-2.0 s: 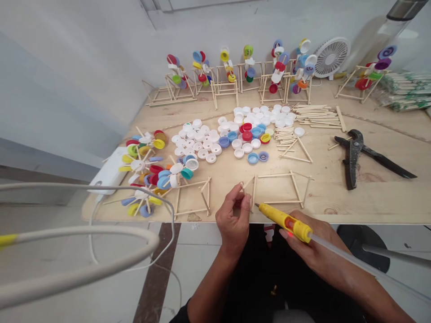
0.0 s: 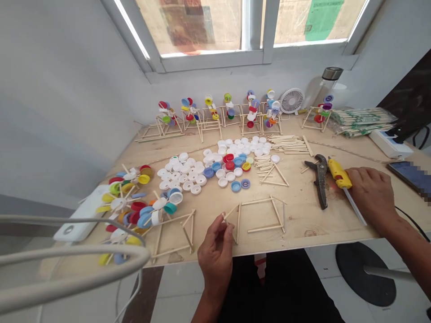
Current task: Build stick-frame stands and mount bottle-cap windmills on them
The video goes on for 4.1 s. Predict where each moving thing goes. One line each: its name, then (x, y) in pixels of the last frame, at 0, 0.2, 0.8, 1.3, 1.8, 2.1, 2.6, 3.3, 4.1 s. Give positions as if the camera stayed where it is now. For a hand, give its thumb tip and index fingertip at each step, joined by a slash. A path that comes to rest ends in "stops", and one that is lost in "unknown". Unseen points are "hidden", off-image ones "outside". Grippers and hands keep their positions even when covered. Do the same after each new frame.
right hand: (345, 179)/(346, 177) (345, 183)/(344, 173) (298, 227)/(293, 217) (282, 221)/(287, 230) (279, 227)/(284, 238) (278, 226)/(283, 236) (276, 226)/(280, 236) (274, 229)/(276, 231) (249, 246)/(243, 241)

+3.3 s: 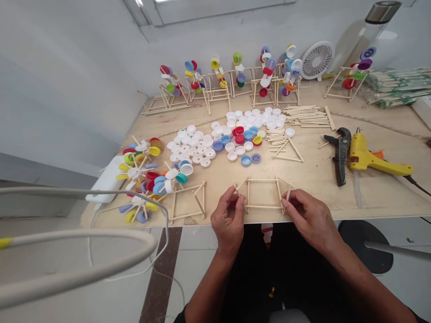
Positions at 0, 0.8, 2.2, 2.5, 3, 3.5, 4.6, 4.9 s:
left hand: (242, 200)/(234, 188) (242, 199)/(236, 188) (244, 202)/(240, 190) (244, 203)/(239, 190) (243, 203)/(238, 190) (245, 204)/(240, 190) (247, 204)/(245, 194) (247, 204)/(245, 194)
right hand: (286, 202)/(286, 204) (259, 215)/(253, 211) (259, 219)/(251, 216) (293, 227)/(284, 221) (300, 200)/(294, 196) (290, 205)/(287, 209) stops

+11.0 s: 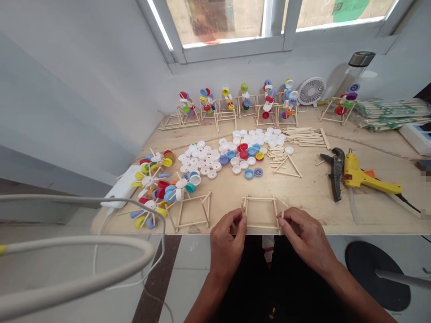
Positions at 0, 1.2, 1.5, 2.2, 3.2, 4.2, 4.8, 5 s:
wooden stick-frame stand: (261, 213) (237, 211) (245, 206) stops
blue and white bottle-cap windmill: (181, 188) (181, 188) (181, 188) (181, 188) (181, 188) (182, 189) (184, 190) (230, 231)
left hand: (244, 219)/(246, 213) (222, 222)/(222, 215) (229, 213)/(232, 208) (172, 213)/(174, 204) (169, 180)/(180, 182) unknown
right hand: (282, 220)/(282, 228) (254, 213)/(254, 218) (262, 207)/(263, 215) (278, 212)/(275, 208) (283, 217)/(281, 211) (284, 217)/(283, 212) (299, 208)/(293, 200) (292, 230)/(281, 217)

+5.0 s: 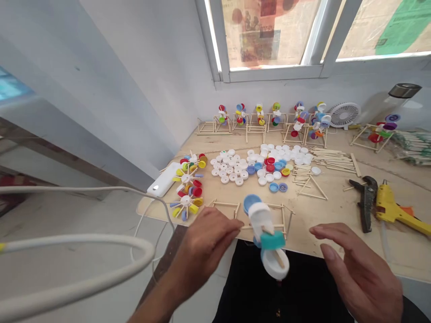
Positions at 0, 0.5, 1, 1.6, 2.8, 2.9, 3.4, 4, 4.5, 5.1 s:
blue and white bottle-cap windmill: (267, 235) (284, 259) (292, 236) (280, 209) (277, 211) (278, 211) (278, 211) (278, 211) (278, 210) (274, 209)
left hand: (235, 232)/(244, 231) (262, 253)/(271, 259) (255, 234)/(258, 219) (256, 220)/(255, 203) (261, 215)/(256, 205) stops
right hand: (323, 246)/(314, 233) (303, 259)/(297, 255) (304, 236)/(297, 236) (291, 212)/(287, 210) (289, 211)/(285, 210) (289, 211)/(285, 210) (290, 211)/(284, 209) (296, 216)/(293, 205) (287, 218)/(287, 204) (282, 217)/(281, 205)

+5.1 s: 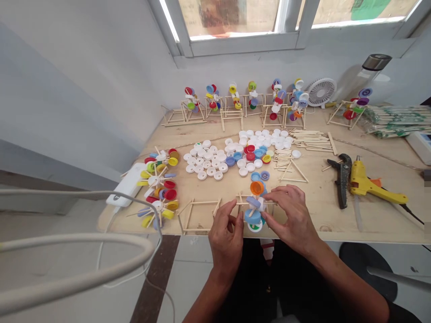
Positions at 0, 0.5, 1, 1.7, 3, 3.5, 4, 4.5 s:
left hand: (240, 215)/(237, 201) (238, 219)/(234, 205) (239, 223)/(238, 210) (241, 220)/(240, 211) stops
right hand: (264, 212)/(263, 199) (283, 215)/(281, 198) (284, 220)/(280, 210) (276, 194)/(269, 191) unknown

